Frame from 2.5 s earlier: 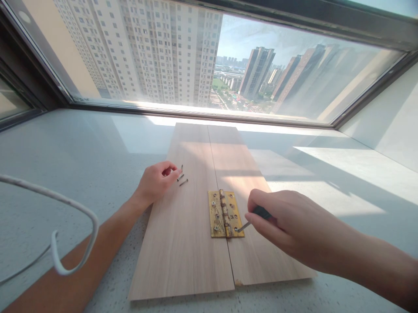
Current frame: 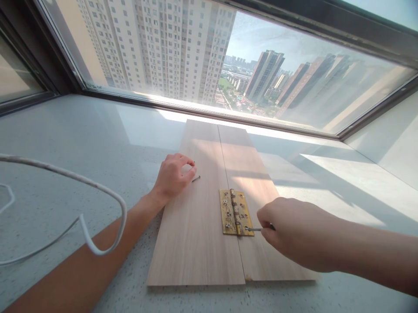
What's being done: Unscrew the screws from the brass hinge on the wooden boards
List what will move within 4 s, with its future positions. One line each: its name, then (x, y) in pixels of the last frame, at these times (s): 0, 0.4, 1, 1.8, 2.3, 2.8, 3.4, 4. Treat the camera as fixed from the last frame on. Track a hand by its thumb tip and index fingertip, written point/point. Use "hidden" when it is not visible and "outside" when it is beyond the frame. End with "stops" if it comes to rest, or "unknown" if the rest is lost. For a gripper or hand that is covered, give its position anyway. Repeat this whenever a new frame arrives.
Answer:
black-handled screwdriver: (264, 228) (251, 230) (256, 230) (252, 229) (250, 230) (284, 235) (274, 228) (283, 237)
left hand: (193, 168)/(194, 167) (192, 168)/(193, 167) (192, 167)/(193, 168) (190, 165)/(192, 166) (193, 166)/(195, 166) (216, 179)/(217, 182) (238, 200)/(239, 200) (278, 247)/(307, 242)
right hand: (272, 229)/(280, 245) (282, 244)/(278, 254) (280, 240)/(282, 256) (262, 238)/(266, 243) (279, 249)/(274, 256) (273, 234)/(274, 250) (254, 213)/(261, 221) (338, 223)/(301, 183)

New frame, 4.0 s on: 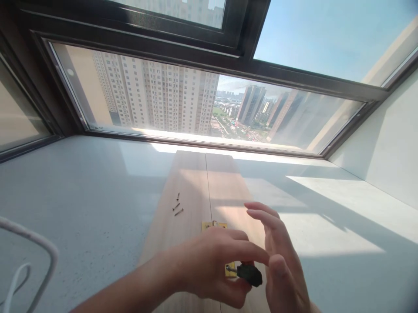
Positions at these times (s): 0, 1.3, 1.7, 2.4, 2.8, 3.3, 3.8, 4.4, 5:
black-handled screwdriver: (247, 274) hidden (232, 260) (241, 267) (248, 271) (235, 264) (251, 274) (253, 258) (258, 261)
left hand: (243, 287)/(268, 278) (234, 239)/(229, 283) (240, 259)/(246, 273) (244, 262)/(241, 298) (296, 302)/outside (230, 253)/(242, 281) (256, 268)/(290, 247) (261, 264)/(287, 279) (270, 255)/(253, 289)
right hand: (276, 255)/(253, 215) (276, 226)/(266, 237) (279, 229)/(270, 243) (274, 230)/(268, 244) (274, 233)/(268, 246) (278, 236)/(274, 250) stops

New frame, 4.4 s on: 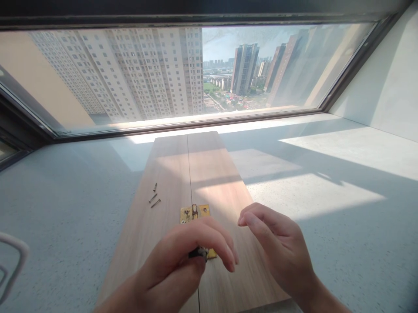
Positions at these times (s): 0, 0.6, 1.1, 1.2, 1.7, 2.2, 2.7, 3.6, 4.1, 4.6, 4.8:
black-handled screwdriver: (197, 253) (202, 256) (182, 265) (182, 263) (186, 256) (195, 252) (207, 247) (204, 253) (202, 255) (203, 251) (205, 252)
left hand: (210, 257)/(235, 276) (204, 254)/(200, 288) (183, 236)/(204, 285) (192, 247)/(218, 282) (173, 244)/(203, 271) (190, 238)/(214, 241) (191, 216)/(215, 192) (130, 203)/(140, 198) stops
right hand: (247, 214)/(245, 230) (247, 214)/(245, 231) (249, 213)/(247, 230) (249, 214)/(246, 230) (246, 213)/(244, 230) (240, 225)/(238, 235) (206, 249)/(202, 248) (235, 269)/(242, 292) (216, 262)/(214, 279) (230, 277)/(226, 292) (228, 263)/(230, 285)

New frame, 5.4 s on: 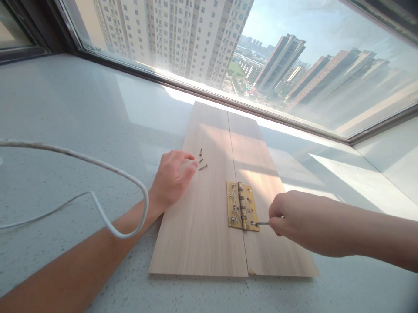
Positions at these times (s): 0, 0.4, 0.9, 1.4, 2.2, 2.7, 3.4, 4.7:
right hand: (282, 221)/(294, 240) (280, 222)/(291, 242) (279, 221)/(290, 243) (285, 253)/(289, 271) (280, 230)/(292, 253) (284, 257)/(281, 273) (277, 227)/(279, 239) (292, 251)/(282, 259)

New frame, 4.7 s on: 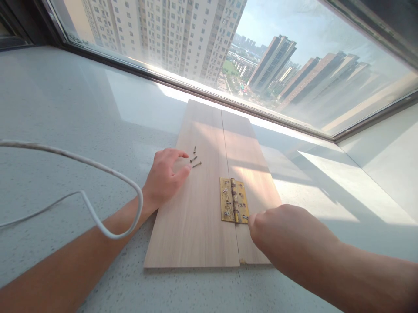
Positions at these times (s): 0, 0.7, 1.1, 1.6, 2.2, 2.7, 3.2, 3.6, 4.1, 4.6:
black-handled screwdriver: hidden (251, 217) (256, 218) (262, 220) (251, 217) (254, 220) (272, 223) (271, 220) stops
right hand: (279, 239)/(271, 247) (267, 218)/(270, 230) (276, 238)/(270, 247) (271, 227)/(272, 240) (268, 227)/(275, 237) (286, 237)/(277, 244) (272, 231)/(290, 247) (273, 226)/(297, 235) (275, 223)/(298, 235) (275, 223)/(296, 232)

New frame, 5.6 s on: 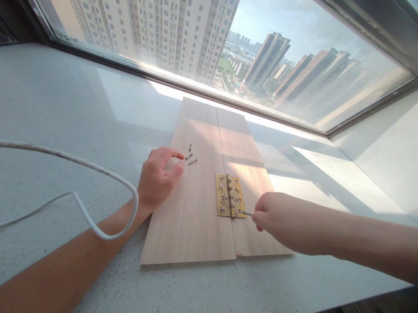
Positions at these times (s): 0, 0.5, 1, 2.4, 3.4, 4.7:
black-handled screwdriver: (249, 214) (247, 215) (261, 220) (258, 210) (245, 214) (249, 214)
right hand: (272, 227)/(272, 239) (280, 238)/(277, 249) (260, 221)/(268, 235) (260, 212)/(279, 227) (277, 232)/(285, 250) (278, 228)/(283, 242)

